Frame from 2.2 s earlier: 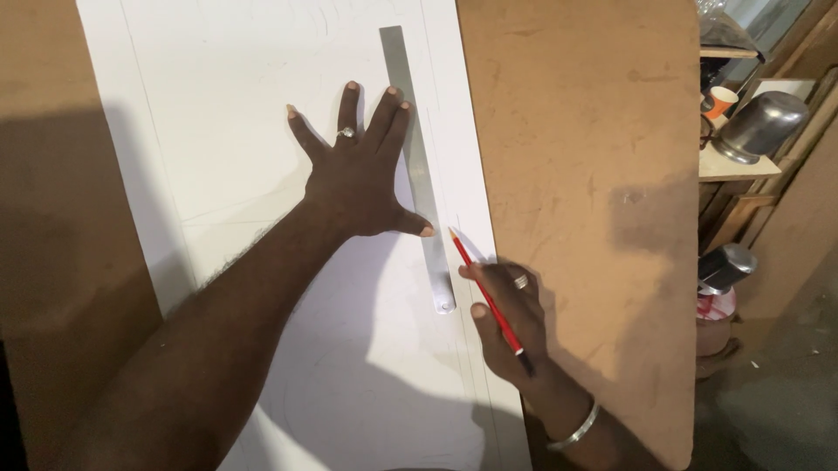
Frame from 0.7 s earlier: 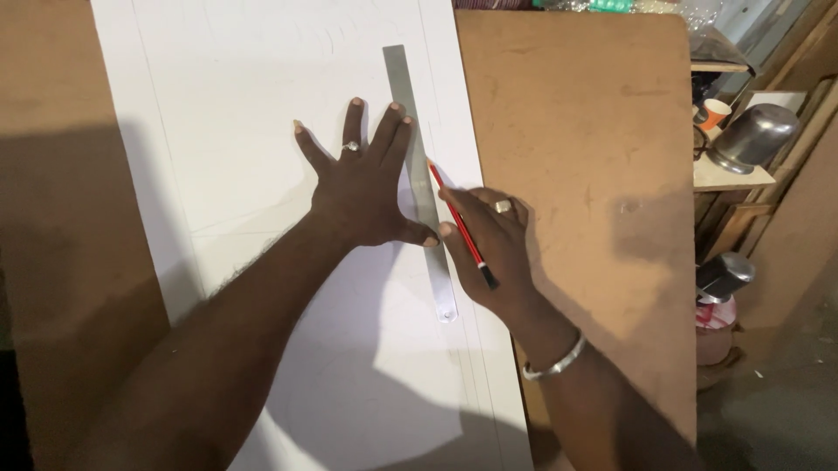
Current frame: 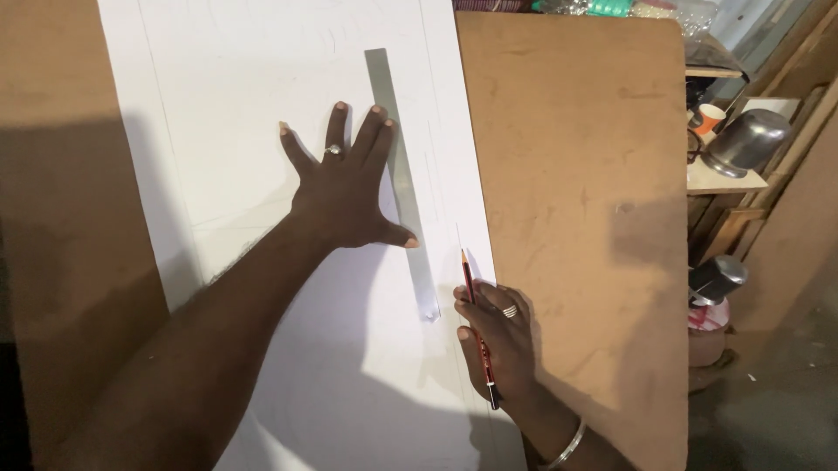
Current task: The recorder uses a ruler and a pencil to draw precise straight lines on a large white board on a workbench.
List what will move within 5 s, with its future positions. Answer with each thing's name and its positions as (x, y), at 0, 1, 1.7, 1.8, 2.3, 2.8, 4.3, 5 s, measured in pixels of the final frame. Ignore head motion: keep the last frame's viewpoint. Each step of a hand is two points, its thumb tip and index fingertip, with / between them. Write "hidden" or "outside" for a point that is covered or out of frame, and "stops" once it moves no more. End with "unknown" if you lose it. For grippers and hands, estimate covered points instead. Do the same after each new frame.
steel ruler: (402, 187) (409, 181) (408, 181) (407, 182) (408, 183) (410, 181) (310, 237) (161, 330)
red pencil: (479, 328) (472, 331) (472, 333) (473, 333) (482, 310) (467, 295) (494, 337) (500, 335)
left hand: (410, 249)/(383, 125) (414, 247)/(390, 120) (412, 246)/(390, 120) (413, 247)/(391, 121) (414, 249)/(391, 121) (413, 249)/(391, 120) (332, 298)/(283, 175) (197, 364)/(109, 272)
right hand: (462, 321)/(460, 302) (451, 325)/(450, 305) (451, 326)/(450, 305) (451, 327)/(450, 305) (460, 303)/(458, 270) (449, 291)/(451, 258) (480, 327)/(478, 310) (478, 333)/(484, 308)

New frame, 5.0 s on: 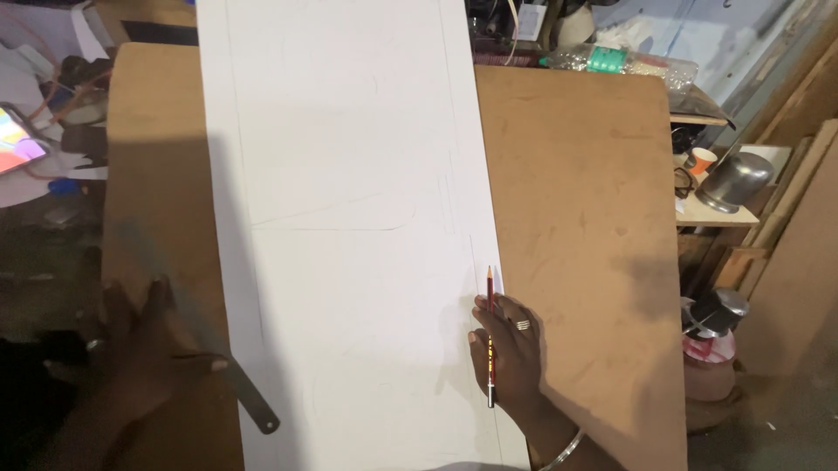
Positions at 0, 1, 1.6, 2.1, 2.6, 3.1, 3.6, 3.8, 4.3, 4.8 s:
steel ruler: (198, 326) (71, 321) (181, 319) (249, 317) (353, 322) (349, 323) (360, 312) (358, 284) (359, 288) (377, 295)
red pencil: (491, 336) (504, 271) (620, 329) (625, 337) (471, 361) (465, 343) (469, 374) (461, 354) (456, 345) (459, 353)
large white board: (356, 233) (352, 237) (485, 226) (542, 210) (395, 230) (355, 252) (382, 264) (378, 243) stops
left hand: (225, 358)/(160, 274) (95, 349)/(12, 308) (184, 351)/(179, 336) (262, 354)/(262, 351) (356, 339)/(337, 324) (358, 347)/(358, 337) (366, 342)/(364, 318) (386, 350)/(369, 296) (403, 383)/(369, 305) (406, 386)/(382, 302)
right hand: (473, 335)/(476, 310) (486, 269)/(495, 249) (594, 317)/(616, 307) (610, 319)/(625, 317) (456, 351)/(472, 340) (442, 364)/(454, 331) (441, 389)/(456, 355) (434, 370)/(452, 336) (429, 360)/(446, 328) (433, 362)/(447, 331)

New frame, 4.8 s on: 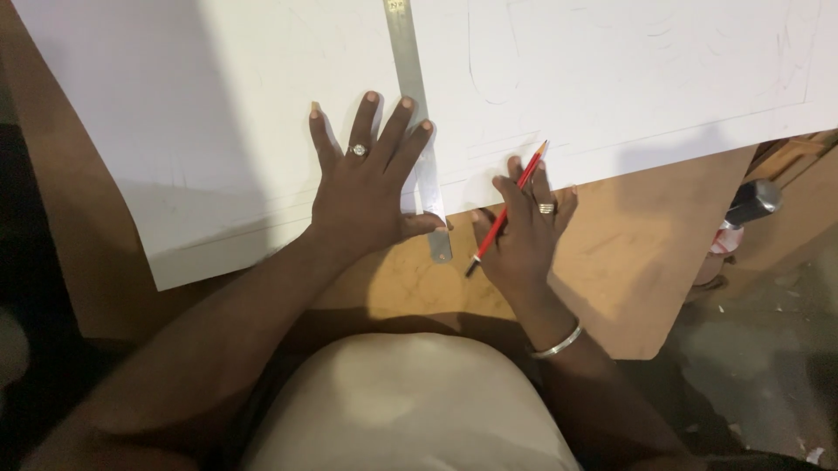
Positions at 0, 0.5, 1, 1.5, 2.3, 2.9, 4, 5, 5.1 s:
steel ruler: (416, 118) (417, 117) (418, 117) (416, 119) (413, 118) (394, 117) (442, 108) stops
red pencil: (507, 208) (498, 260) (485, 259) (475, 264) (468, 255) (512, 253) (512, 246) stops
left hand: (438, 235)/(423, 129) (439, 235)/(422, 127) (440, 236)/(424, 128) (437, 237)/(424, 132) (438, 237)/(422, 133) (424, 246)/(403, 140) (464, 228)/(444, 117) stops
right hand: (472, 212)/(499, 180) (476, 246)/(473, 223) (462, 248)/(466, 221) (451, 255)/(458, 226) (444, 245)/(452, 215) (495, 235)/(494, 213) (489, 229)/(493, 207) (479, 224)/(482, 196) (483, 225)/(483, 198)

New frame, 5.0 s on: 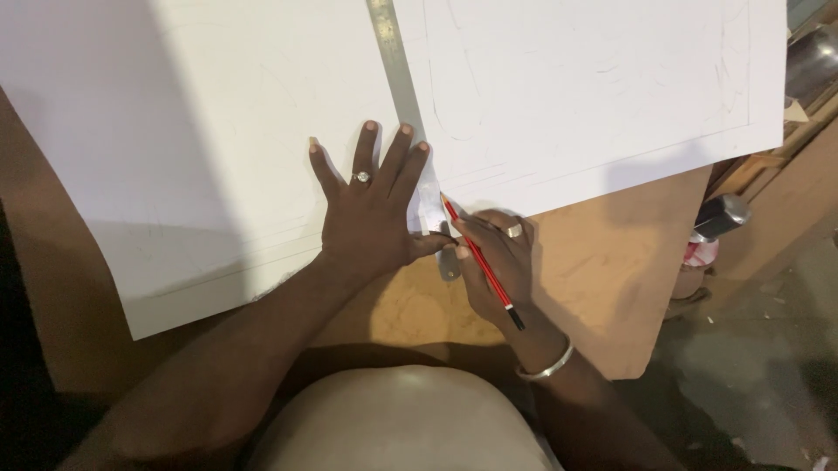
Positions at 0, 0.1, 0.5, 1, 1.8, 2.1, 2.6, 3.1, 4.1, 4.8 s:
steel ruler: (414, 133) (415, 134) (385, 143) (345, 142) (295, 184) (296, 175) (372, 162) (439, 158) (443, 161) (444, 164)
red pencil: (482, 262) (483, 265) (541, 222) (529, 216) (568, 154) (563, 189) (508, 231) (509, 265) (484, 296) (486, 287)
large white board: (403, 76) (403, 76) (403, 76) (403, 76) (395, 60) (401, 75) (395, 107) (388, 123) stops
left hand: (444, 251)/(418, 147) (443, 252)/(417, 148) (420, 261)/(389, 157) (375, 262)/(347, 158) (355, 283)/(304, 196) (342, 277)/(296, 186) (393, 270)/(375, 172) (444, 273)/(441, 172) (445, 273)/(443, 175) (447, 273)/(446, 177)
right hand: (456, 245)/(457, 218) (459, 246)/(457, 220) (524, 206)/(529, 179) (502, 226)/(527, 186) (534, 172)/(563, 123) (526, 204)/(558, 159) (468, 248)/(505, 203) (478, 258)/(497, 230) (465, 279)/(469, 251) (463, 270)/(469, 244)

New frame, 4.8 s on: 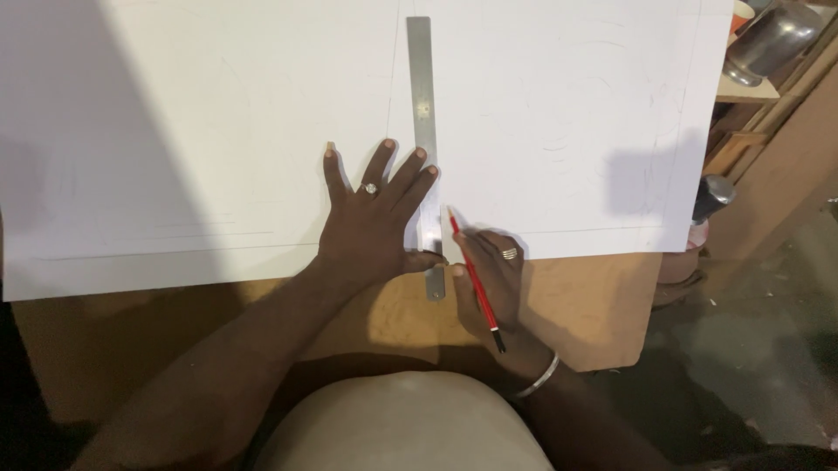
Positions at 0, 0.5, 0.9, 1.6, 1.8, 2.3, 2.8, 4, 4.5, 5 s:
steel ruler: (427, 158) (393, 163) (407, 168) (428, 160) (427, 160) (425, 161) (425, 163) (371, 167) (447, 162) (450, 156)
red pencil: (477, 280) (484, 291) (478, 295) (472, 293) (472, 291) (470, 291) (469, 294) (503, 295) (503, 302) (497, 306)
left hand: (437, 268)/(429, 171) (402, 277)/(393, 179) (412, 277)/(409, 176) (430, 274)/(428, 174) (432, 275)/(428, 174) (430, 274)/(425, 176) (429, 275)/(425, 175) (390, 282)/(373, 184) (452, 269)/(448, 174) (455, 270)/(451, 170)
right hand: (452, 264)/(457, 237) (465, 277)/(469, 251) (458, 282)/(463, 256) (452, 280)/(455, 251) (450, 280)/(456, 249) (447, 280)/(453, 247) (446, 281)/(451, 248) (486, 280)/(492, 252) (483, 286)/(488, 260) (480, 289)/(484, 268)

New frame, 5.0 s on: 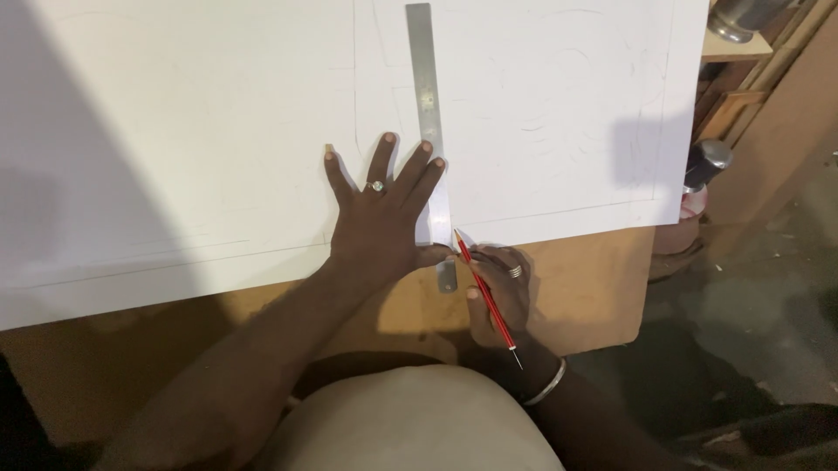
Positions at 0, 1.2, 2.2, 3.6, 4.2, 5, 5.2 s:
steel ruler: (433, 149) (433, 150) (292, 156) (172, 157) (222, 186) (177, 149) (219, 151)
red pencil: (488, 300) (475, 290) (612, 253) (632, 294) (569, 288) (555, 247) (560, 242)
large white board: (334, 114) (334, 114) (334, 114) (366, 113) (327, 130) (273, 87) (270, 88)
left hand: (445, 265)/(435, 164) (446, 266)/(435, 164) (338, 273)/(298, 176) (244, 255)/(178, 157) (263, 287)/(225, 187) (246, 247)/(181, 147) (276, 248)/(220, 150)
right hand: (471, 283)/(474, 262) (454, 274)/(464, 250) (592, 232)/(624, 207) (560, 313)/(588, 291) (535, 278)/(553, 256) (530, 241)/(546, 215) (538, 232)/(560, 213)

